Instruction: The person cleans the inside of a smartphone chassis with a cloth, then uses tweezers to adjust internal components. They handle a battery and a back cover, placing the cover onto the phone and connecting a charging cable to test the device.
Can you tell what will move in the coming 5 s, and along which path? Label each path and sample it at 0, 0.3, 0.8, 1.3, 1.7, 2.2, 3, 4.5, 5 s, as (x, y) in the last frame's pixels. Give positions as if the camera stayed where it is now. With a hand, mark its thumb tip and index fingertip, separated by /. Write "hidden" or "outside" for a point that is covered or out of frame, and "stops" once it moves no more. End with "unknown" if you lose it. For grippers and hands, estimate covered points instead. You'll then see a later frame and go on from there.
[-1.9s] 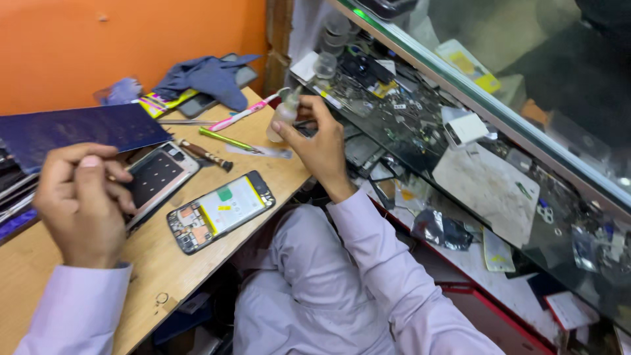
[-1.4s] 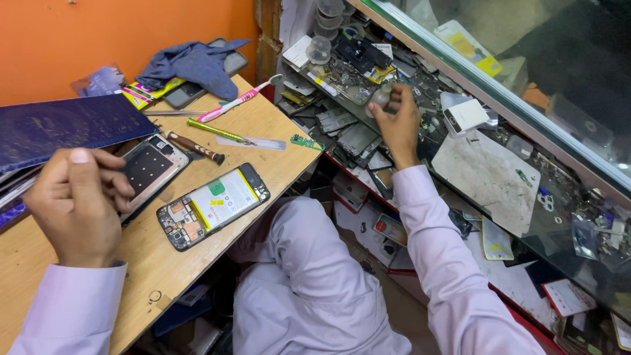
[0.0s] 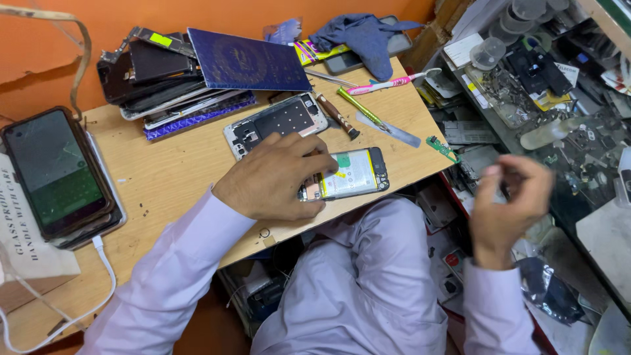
open phone chassis with battery: (340, 176) (340, 174) (354, 197) (350, 207) (352, 205) (362, 195) (367, 194) (383, 151) (378, 158)
left hand: (315, 204)/(328, 172) (317, 200)/(331, 169) (342, 237)/(388, 182) (351, 236)/(382, 197) (357, 234)/(387, 197) (361, 218)/(385, 190) (376, 213)/(379, 190) unknown
right hand: (489, 170)/(501, 162) (362, 199)/(369, 175) (388, 181)/(387, 168) (383, 188)/(381, 174) (385, 185)/(385, 170) (393, 185)/(400, 167) (396, 192)/(411, 176) (392, 171)/(403, 159) (384, 178)/(396, 168)

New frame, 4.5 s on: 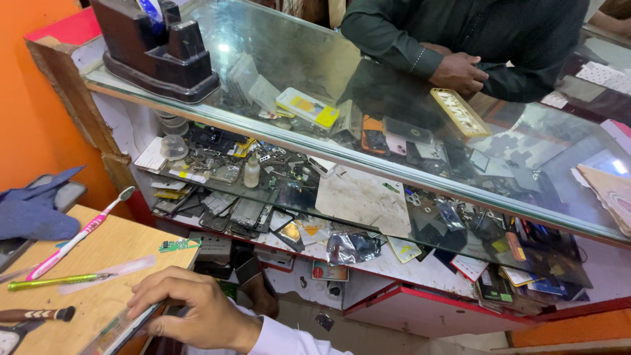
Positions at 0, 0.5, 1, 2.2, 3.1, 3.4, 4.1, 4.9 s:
open phone chassis with battery: (118, 330) (114, 343) outside outside outside outside outside outside
right hand: (146, 333)/(144, 318) (144, 347)/(137, 337) outside outside outside outside (100, 338)/(95, 325) outside/(58, 353)

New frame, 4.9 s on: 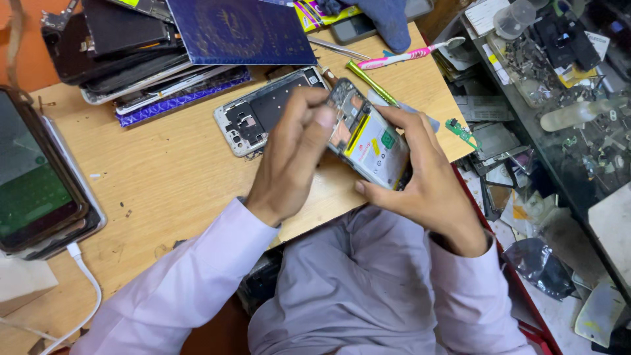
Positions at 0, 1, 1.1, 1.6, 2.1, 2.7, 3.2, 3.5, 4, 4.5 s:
open phone chassis with battery: (367, 136) (332, 181) (332, 181) (332, 181) (332, 181) (326, 185) (335, 185) (338, 185) (328, 184) (323, 183)
green precision screwdriver: (373, 85) (366, 79) (392, 63) (412, 51) (356, 72) (355, 79) stops
flat metal pry blade: (409, 112) (393, 100) (391, 99) (391, 97) (362, 92) (378, 96) stops
left hand: (321, 114)/(331, 98) (234, 56)/(271, 58) (225, 56)/(264, 60) (255, 63)/(274, 71) (277, 68)/(280, 79) (297, 91)/(292, 92) (310, 227)/(303, 191) (317, 227)/(311, 191) (317, 228)/(307, 194) (314, 227)/(303, 190)
right hand: (357, 194)/(377, 112) (375, 90)/(380, 82) (381, 74)/(383, 68) (409, 64)/(412, 62) (358, 75)/(358, 61) (340, 170)/(334, 149) (344, 197)/(331, 173) (347, 197)/(334, 173) (339, 201)/(325, 175) (335, 199)/(319, 174)

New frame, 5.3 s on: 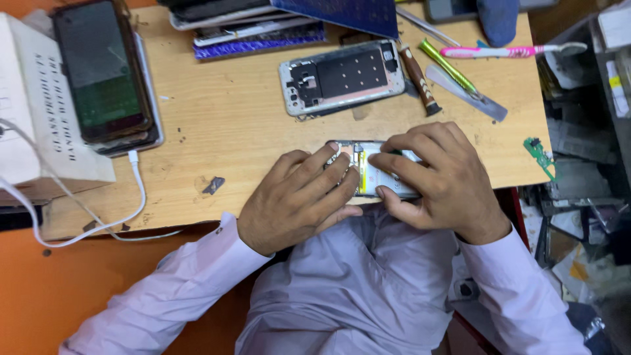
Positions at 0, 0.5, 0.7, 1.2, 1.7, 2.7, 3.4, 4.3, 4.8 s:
open phone chassis with battery: (377, 170) (391, 173) (391, 175) (393, 169) (396, 164) stops
dark blue box with gold emblem: (340, 13) outside outside (328, 191) (518, 171) (400, 8) stops
replacement LCD screen with red backing: hidden hidden hidden hidden (282, 229) (372, 247) (477, 290) (409, 191) (431, 164)
left hand: (357, 212)/(353, 171) (363, 215)/(348, 154) (364, 212)/(342, 154) (258, 201)/(317, 152) (236, 244)/(249, 212) (317, 243)/(333, 215) (444, 321)/(447, 279) (278, 166)/(277, 157) (304, 164)/(304, 157)
right hand: (381, 189)/(377, 161) (341, 47)/outside (332, 33)/outside (375, 213)/(313, 144) (470, 237)/(447, 96) (414, 320)/(400, 180) (479, 353)/(466, 240) (405, 229)/(402, 157) (422, 195)/(400, 123)

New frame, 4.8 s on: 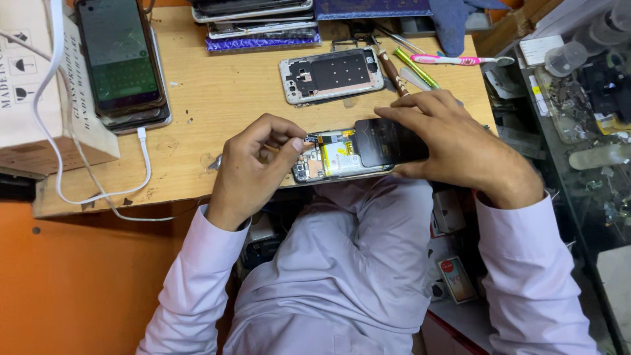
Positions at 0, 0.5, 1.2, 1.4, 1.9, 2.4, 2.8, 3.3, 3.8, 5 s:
open phone chassis with battery: (341, 156) (339, 154) (337, 154) (335, 156) (332, 154) (330, 154) (328, 153) (326, 154) (340, 153) (343, 146)
replacement LCD screen with red backing: (406, 140) (401, 135) (401, 128) (400, 131) (393, 130) (394, 128) (393, 127) (396, 129) (414, 133) (430, 124)
left hand: (301, 142)/(300, 137) (332, 183)/(309, 142) (323, 183)/(303, 129) (319, 186)/(296, 125) (318, 185)/(297, 131) (318, 184)/(297, 133) (317, 186)/(297, 134) (317, 184)/(301, 135) (319, 184)/(317, 140) (316, 179)/(315, 130)
right hand: (400, 172)/(379, 109) (356, 119)/(366, 107) (332, 139)/(326, 126) (323, 152)/(314, 140) (333, 154)/(322, 141) (329, 155)/(321, 141) (334, 160)/(322, 147) (330, 164)/(320, 150) (377, 181)/(372, 121) (420, 80)/(426, 71)

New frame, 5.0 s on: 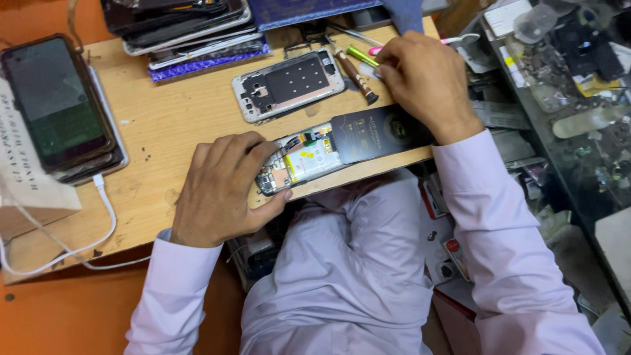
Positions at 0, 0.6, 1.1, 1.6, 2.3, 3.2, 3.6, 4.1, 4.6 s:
green precision screwdriver: (367, 58) (409, 47) (364, 60) (377, 66) (377, 66) hidden hidden hidden hidden
steel tweezers: (355, 35) (355, 35) (355, 35) (354, 29) (386, 209) (353, 224) (354, 252) (390, 226) (360, 216)
left hand: (283, 195)/(271, 145) (286, 194)/(276, 146) (285, 195)/(274, 148) (285, 192)/(273, 148) (293, 198)/(284, 157) (296, 208)/(289, 185) (302, 240)/(297, 235) (268, 244)/(272, 234) (315, 191)/(306, 171)
right hand: (379, 69)/(385, 59) (419, 30)/(426, 27) (375, 42)/(380, 39) (369, 29)/(376, 22) (358, 213)/(370, 205) (331, 216)/(351, 212) (325, 252)/(342, 247) (375, 225)/(384, 219) (337, 207)/(357, 202)

